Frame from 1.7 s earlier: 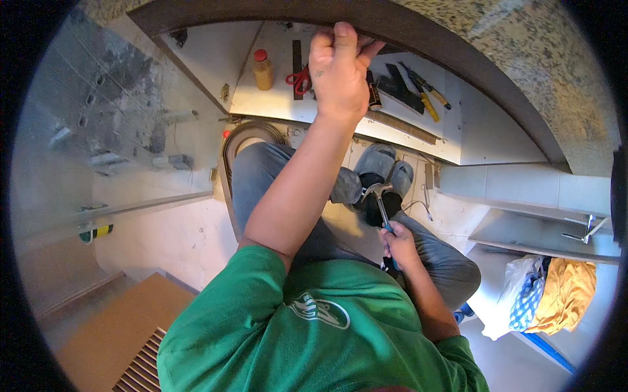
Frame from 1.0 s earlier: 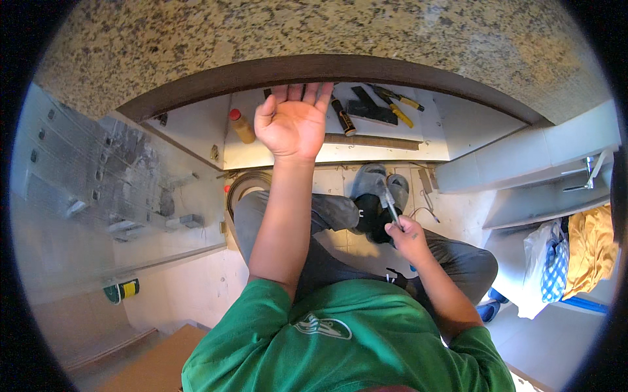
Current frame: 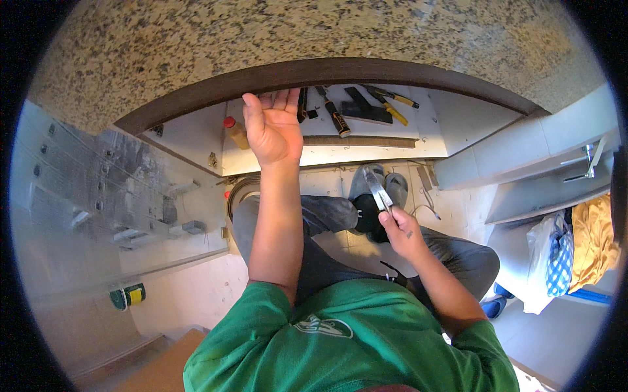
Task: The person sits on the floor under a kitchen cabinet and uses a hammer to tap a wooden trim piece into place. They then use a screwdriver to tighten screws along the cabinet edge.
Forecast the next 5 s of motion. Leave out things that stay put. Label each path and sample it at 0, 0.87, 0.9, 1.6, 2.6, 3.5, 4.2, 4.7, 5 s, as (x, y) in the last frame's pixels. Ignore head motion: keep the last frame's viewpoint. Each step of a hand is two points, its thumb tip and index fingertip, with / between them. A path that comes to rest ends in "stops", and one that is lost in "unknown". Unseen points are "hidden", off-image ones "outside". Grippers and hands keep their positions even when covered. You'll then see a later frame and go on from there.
claw hammer with blue handle: (386, 206) (337, 143) (338, 142) (347, 154) (417, 217) (401, 220) (391, 215) (391, 225) (387, 222)
left hand: (242, 100)/(255, 79) (269, 92)/(284, 82) (268, 93)/(284, 83) (272, 90)/(286, 81) (276, 82)/(280, 67) (244, 102)/(259, 85) (256, 101)/(265, 83) (249, 90)/(264, 77) (254, 99)/(259, 78)
right hand: (379, 216)/(385, 225) (332, 152)/(350, 157) (333, 151)/(349, 155) (334, 154)/(352, 157) (414, 226)/(413, 242) (400, 229)/(406, 240) (390, 224)/(398, 233) (391, 234)/(399, 242) (387, 232)/(395, 240)

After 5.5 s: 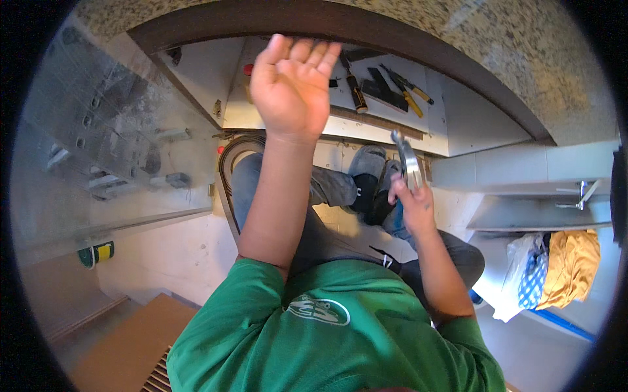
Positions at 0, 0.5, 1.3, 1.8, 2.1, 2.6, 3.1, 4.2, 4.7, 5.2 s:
claw hammer with blue handle: (407, 186) (405, 181) (405, 200) (366, 136) (349, 132) (342, 131) (333, 130) (304, 120) (300, 121) (286, 118)
left hand: (270, 40)/(302, 23) (262, 40)/(297, 27) (309, 35)/(325, 25) (264, 26)/(301, 21) (262, 24)/(293, 19) (245, 29)/(289, 23) (204, 36)/(254, 15) (143, 55)/(189, 21) (135, 59)/(182, 26) (120, 67)/(173, 37)
right hand: (395, 183)/(392, 181) (396, 177)/(393, 178) (406, 177)/(399, 176) (373, 93)/(355, 99) (355, 79)/(339, 86) (345, 76)/(325, 81) (330, 72)/(318, 82) (298, 68)/(284, 75) (291, 68)/(280, 79) (278, 70)/(266, 78)

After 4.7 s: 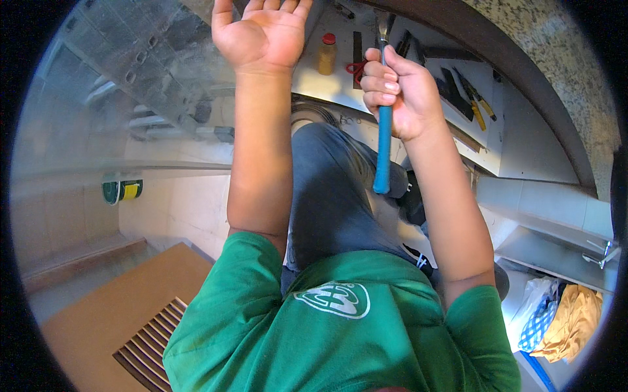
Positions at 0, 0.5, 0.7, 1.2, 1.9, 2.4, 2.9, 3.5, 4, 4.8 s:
claw hammer with blue handle: (385, 101) (370, 94) (366, 98) (351, 88) (424, 138) (437, 131) (452, 138) (485, 161) (492, 162) (512, 179)
left hand: outside (197, 1)/outside (199, 2)/outside (198, 4)/outside outside outside/(407, 4) outside/(421, 8) (452, 49)/(471, 52) (467, 54)/(492, 58) (506, 87)/(517, 94)
right hand: (386, 46)/(374, 53) (371, 45)/(358, 50) (362, 44)/(349, 52) (346, 37)/(333, 44) (446, 96)/(426, 91) (454, 86)/(441, 82) (473, 92)/(461, 91) (503, 119)/(495, 114) (509, 131)/(503, 127) (532, 151)/(525, 145)

